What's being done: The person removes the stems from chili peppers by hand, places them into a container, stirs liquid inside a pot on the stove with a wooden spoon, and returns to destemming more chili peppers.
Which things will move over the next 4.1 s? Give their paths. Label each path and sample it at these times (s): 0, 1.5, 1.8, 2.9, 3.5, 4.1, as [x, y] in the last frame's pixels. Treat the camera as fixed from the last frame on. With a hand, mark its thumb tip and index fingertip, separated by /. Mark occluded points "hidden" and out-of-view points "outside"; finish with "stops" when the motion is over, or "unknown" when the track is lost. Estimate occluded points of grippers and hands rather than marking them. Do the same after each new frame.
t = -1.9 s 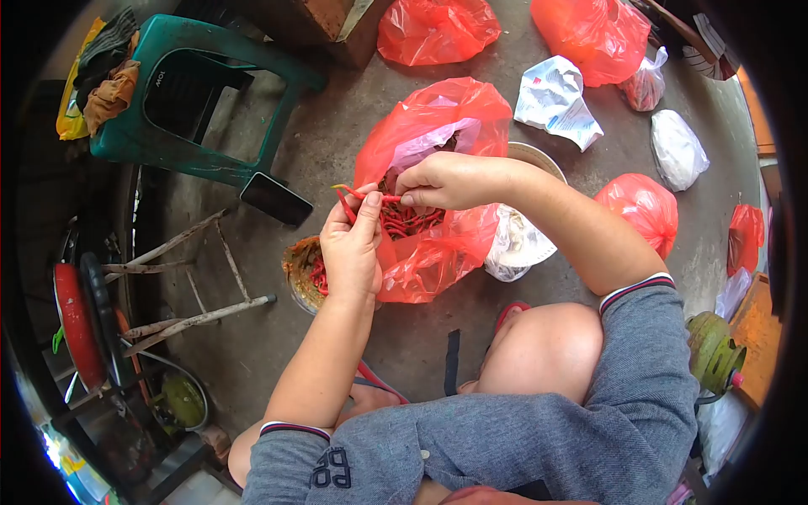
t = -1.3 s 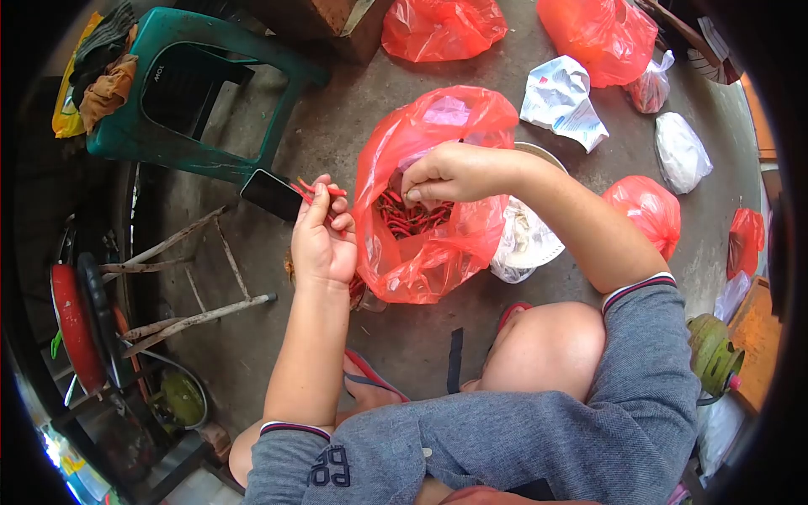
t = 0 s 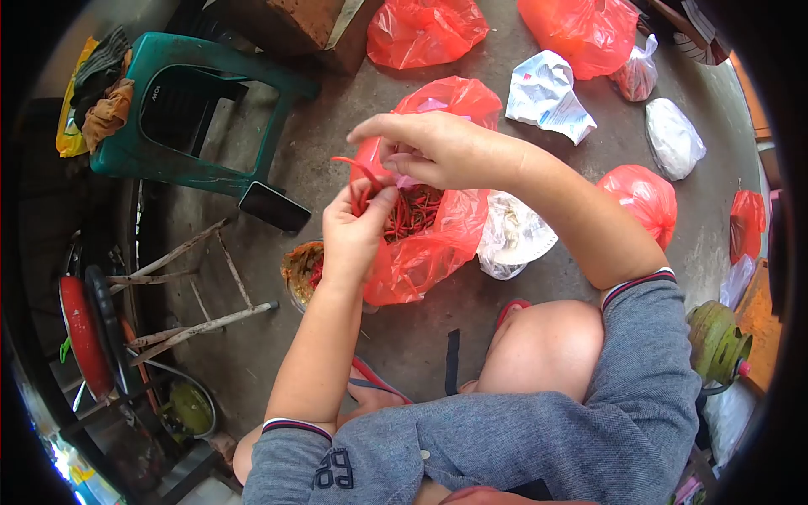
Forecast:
left hand: [392, 187]/[390, 178] [303, 277]/[300, 248] [286, 235]/[285, 211] [363, 202]/[369, 194] [301, 242]/[301, 226] [410, 282]/[417, 248]
right hand: [398, 170]/[377, 156] [378, 205]/[374, 206] [378, 193]/[378, 193] [392, 200]/[390, 210] [417, 207]/[398, 201] [452, 254]/[446, 257]

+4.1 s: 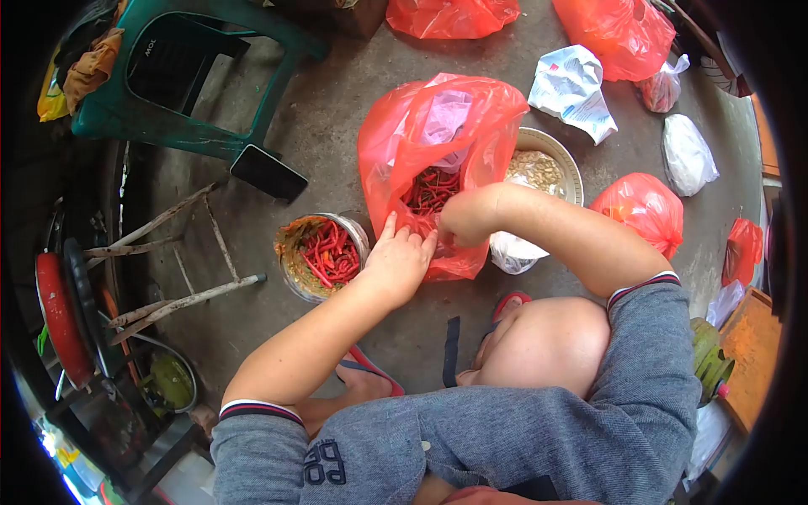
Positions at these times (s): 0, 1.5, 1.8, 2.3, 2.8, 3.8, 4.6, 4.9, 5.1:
curved red chili pepper: hidden [412, 175] [424, 192] [415, 190] [422, 201] [325, 246] hidden hidden hidden
dark red chili pepper: hidden hidden hidden hidden hidden hidden hidden [425, 165] [385, 145]
left hand: [416, 267]/[426, 232] [436, 231]/[428, 215] [421, 190]/[426, 183] [419, 204]/[422, 205] [421, 202]/[429, 201] [319, 248]/[319, 238] [395, 171]/[392, 148] [423, 183]/[415, 175] [406, 163]/[412, 162]
right hand: [466, 242]/[457, 244] [443, 180]/[442, 193] [446, 198]/[442, 215] [446, 181]/[435, 166] [443, 203]/[433, 199] [411, 185]/[411, 183] [443, 177]/[434, 169] [443, 168]/[433, 166] [452, 163]/[445, 178]

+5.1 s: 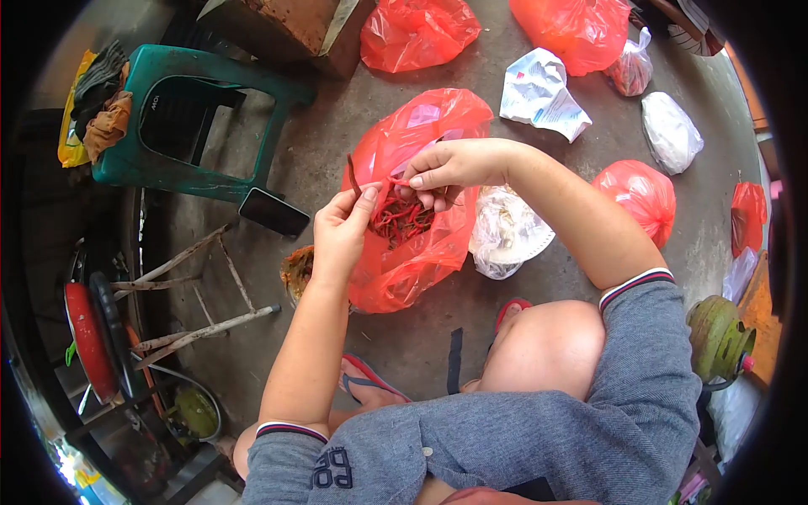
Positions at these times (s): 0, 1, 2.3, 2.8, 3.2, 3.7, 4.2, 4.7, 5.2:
dark red chili pepper: [353, 177] [320, 177] [343, 200] [335, 205] [326, 203] [313, 215] [299, 191] hidden hidden
bright red chili pepper: [399, 183] [353, 185] [328, 192] [325, 198] [315, 193] [308, 200] [280, 199] hidden hidden
left hand: [372, 189]/[380, 187] [343, 182]/[351, 174] [323, 192]/[327, 186] [327, 194]/[327, 192] [317, 188]/[318, 189] [311, 199]/[307, 194] [291, 192]/[281, 186] [302, 294]/[301, 271] [291, 273]/[297, 262]
right hand: [411, 183]/[409, 197] [392, 195]/[385, 193] [388, 198]/[383, 188] [393, 193]/[389, 183] [404, 215]/[391, 204] [354, 220]/[372, 215] [312, 191]/[332, 197] [313, 289]/[297, 261] [411, 229]/[410, 212]

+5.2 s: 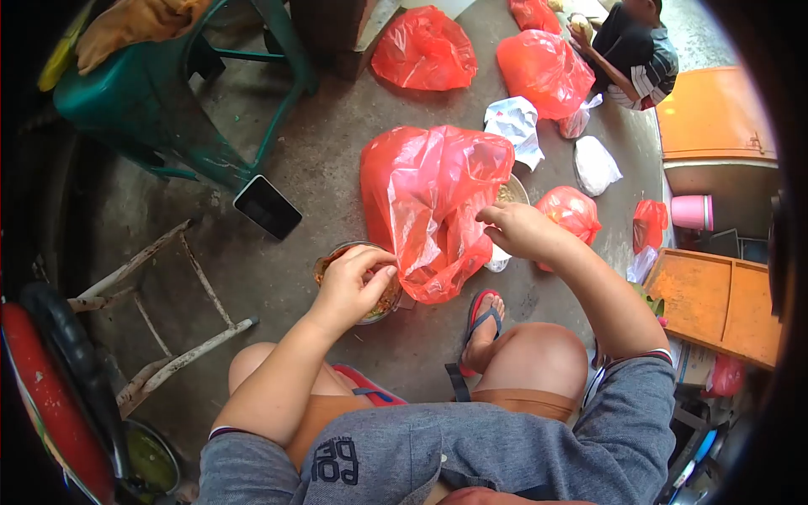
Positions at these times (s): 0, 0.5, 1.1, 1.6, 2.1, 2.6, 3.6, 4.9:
low wooden stool: [331, 28] [331, 28] [348, 5] [371, 3] [530, 302] [493, 380] [481, 374] [481, 374]
left hand: [391, 270]/[394, 259] [352, 230]/[354, 224] [374, 319]/[370, 306] [405, 480]/[389, 469] outside/[386, 501] outside [446, 472]/[432, 453] [656, 391]/[645, 375]
right hand: [491, 231]/[482, 219] [431, 132]/[419, 110] outside outside [682, 297]/[666, 274] [534, 420]/[523, 407] [508, 355]/[493, 346] outside

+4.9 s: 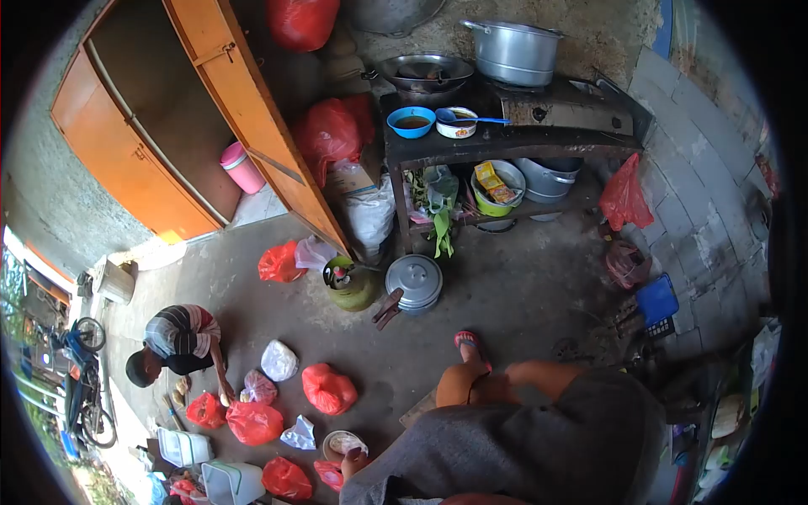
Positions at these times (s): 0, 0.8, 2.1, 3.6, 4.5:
left hand: [364, 452]/[362, 450] [420, 280]/[417, 282] [510, 167]/[505, 175] [548, 108]/[549, 120] [545, 109]/[542, 117]
right hand: [507, 389]/[507, 385] [580, 200]/[578, 194] [588, 21]/[586, 22] [572, 17]/[571, 20] [582, 22]/[577, 21]

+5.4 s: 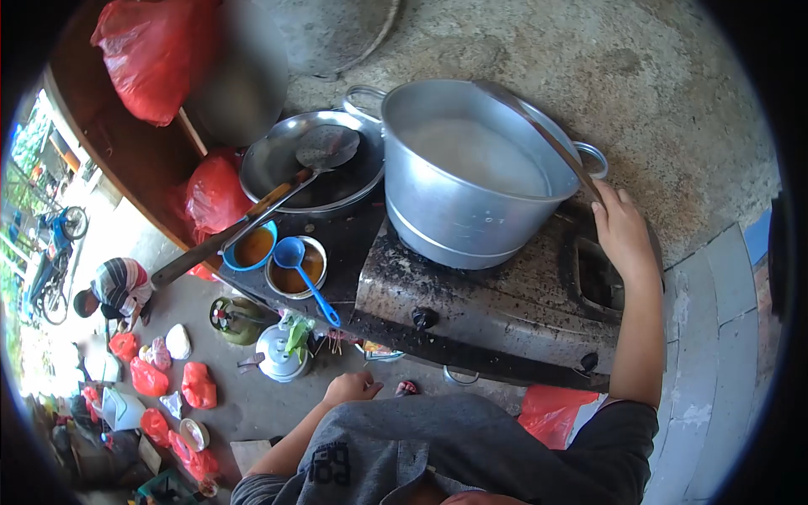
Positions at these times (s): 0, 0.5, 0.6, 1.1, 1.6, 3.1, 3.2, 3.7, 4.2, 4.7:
left hand: [380, 386]/[370, 385] [286, 477]/[286, 477] [279, 497]/[279, 497] outside outside [190, 462]/[191, 460] [190, 464]/[188, 464] [198, 463]/[194, 464] [194, 463]/[194, 464] [195, 467]/[189, 469]
right hand: [600, 203]/[599, 181] [377, 328]/[362, 281] [238, 390]/[221, 368] [202, 390]/[202, 382] [145, 426]/[146, 424] [188, 451]/[190, 451] [183, 453]/[185, 453] [196, 452]/[201, 454] [186, 455]/[188, 456] [193, 458]/[194, 459]

